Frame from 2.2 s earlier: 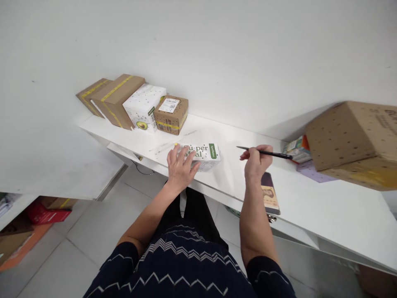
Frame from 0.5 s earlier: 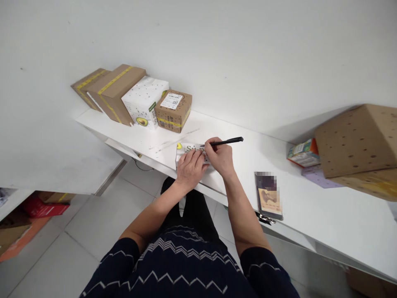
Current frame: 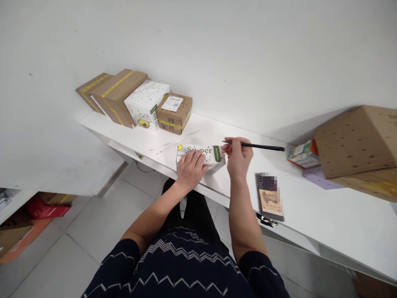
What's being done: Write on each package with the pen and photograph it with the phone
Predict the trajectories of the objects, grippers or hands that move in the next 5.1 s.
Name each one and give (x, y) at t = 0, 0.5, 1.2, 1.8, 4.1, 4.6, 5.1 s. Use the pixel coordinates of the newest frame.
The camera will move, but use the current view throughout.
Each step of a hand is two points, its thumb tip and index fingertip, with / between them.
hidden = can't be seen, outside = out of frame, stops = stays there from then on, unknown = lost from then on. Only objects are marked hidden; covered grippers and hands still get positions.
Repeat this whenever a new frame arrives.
black pen: (254, 146) (230, 163) stops
smartphone: (270, 197) (270, 197) (268, 194) (261, 191) (200, 171) (200, 171) (212, 174)
right hand: (236, 137)/(234, 141) (227, 168)/(228, 167) (253, 188)/(276, 189) (256, 185)/(267, 184) (215, 163)/(188, 158) (214, 162)/(186, 158) (228, 165)/(201, 160)

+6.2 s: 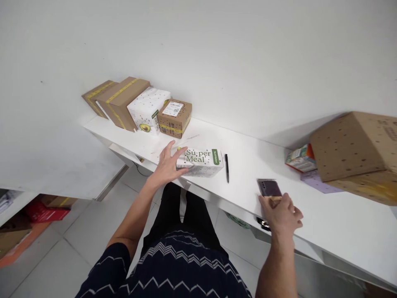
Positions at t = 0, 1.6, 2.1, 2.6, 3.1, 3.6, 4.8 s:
black pen: (227, 168) (227, 168) (227, 168) (227, 168) (227, 168) (231, 165) (264, 169)
small white Super Meal box: (200, 161) (196, 118) stops
brown dotted BOPP cardboard box: (357, 156) outside outside (193, 159) (196, 157) (198, 157) (216, 156)
left hand: (189, 169)/(186, 149) (187, 170)/(187, 164) (187, 169)/(187, 164) (146, 160)/(157, 153) (163, 158)/(163, 154) (162, 160)/(163, 156) (168, 154)/(166, 146)
right hand: (261, 194)/(284, 192) outside outside (221, 157)/(217, 151) (229, 165)/(234, 161) (229, 170)/(228, 167) (249, 165)/(246, 162)

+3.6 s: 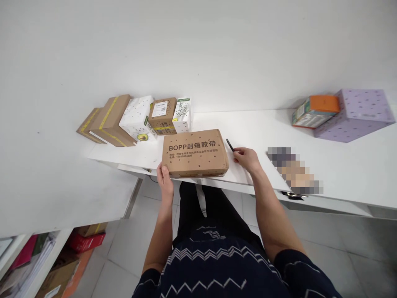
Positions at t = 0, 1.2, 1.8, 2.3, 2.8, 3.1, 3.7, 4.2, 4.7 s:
black pen: (233, 149) (260, 144) (251, 144) (264, 155) (268, 162) (270, 165) (249, 132) (220, 138) (213, 141)
brown dotted BOPP cardboard box: (195, 153) (207, 148) (205, 147) (208, 151) (208, 148) (208, 152) stops
left hand: (163, 167)/(163, 162) (165, 160)/(161, 153) (176, 153)/(164, 146) (180, 166)/(161, 150) (185, 172)/(167, 158) (189, 173)/(175, 158) (213, 162)/(204, 151) stops
right hand: (234, 154)/(231, 151) (246, 144)/(244, 142) (237, 147)/(240, 139) (242, 157)/(243, 146) unknown

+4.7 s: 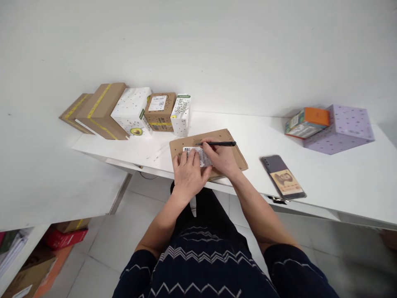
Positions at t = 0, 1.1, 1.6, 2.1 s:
black pen: (216, 144) (279, 146) hidden hidden
right hand: (204, 144)/(201, 144) (267, 139)/(265, 129) (236, 159)/(230, 150) (268, 178)/(286, 169)

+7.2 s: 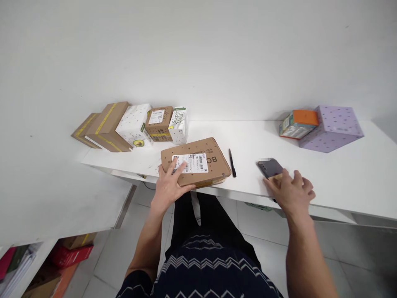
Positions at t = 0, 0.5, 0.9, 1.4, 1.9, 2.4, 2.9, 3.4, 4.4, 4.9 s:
brown dotted BOPP cardboard box: (195, 163) (191, 163) (203, 164) (198, 149) (203, 124) stops
small orange and teal box: (298, 124) (298, 124) (298, 124) (298, 124) (298, 124) (300, 119) (274, 122) (203, 166) (196, 166) (196, 166)
left hand: (193, 186)/(184, 163) (185, 183)/(177, 163) (174, 174)/(172, 163) (181, 162)/(176, 157) (196, 147)/(200, 143) (207, 175)/(206, 169) (206, 176)/(206, 170) (192, 175)/(189, 163) stops
right hand: (267, 177)/(280, 169) (225, 175)/(218, 160) (239, 162)/(241, 145) (212, 160)/(213, 149) (250, 146)/(249, 143) (282, 122)/(302, 115) (273, 129)/(286, 118) (206, 174)/(206, 158) (211, 167)/(206, 170) (232, 165)/(233, 157)

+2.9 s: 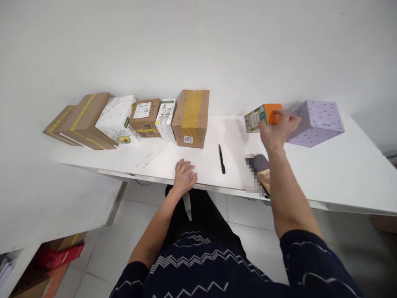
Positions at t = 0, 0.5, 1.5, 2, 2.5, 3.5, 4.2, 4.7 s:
black pen: (221, 159) (221, 159) (221, 159) (220, 159) (202, 167) hidden (202, 175) (211, 170)
small orange and teal box: (264, 118) (192, 165) (185, 165) (185, 165) (185, 166) (178, 165) (181, 168) (183, 167)
left hand: (196, 174)/(195, 167) (181, 173)/(178, 161) (182, 172)/(177, 164) (182, 171)/(180, 163) (181, 170)/(180, 162) (184, 177)/(174, 167) (191, 181)/(186, 171) (187, 181)/(186, 173)
right hand: (262, 124)/(275, 113) (195, 173)/(195, 156) (200, 165)/(196, 168) (221, 161)/(223, 152) (193, 168)/(196, 163) unknown

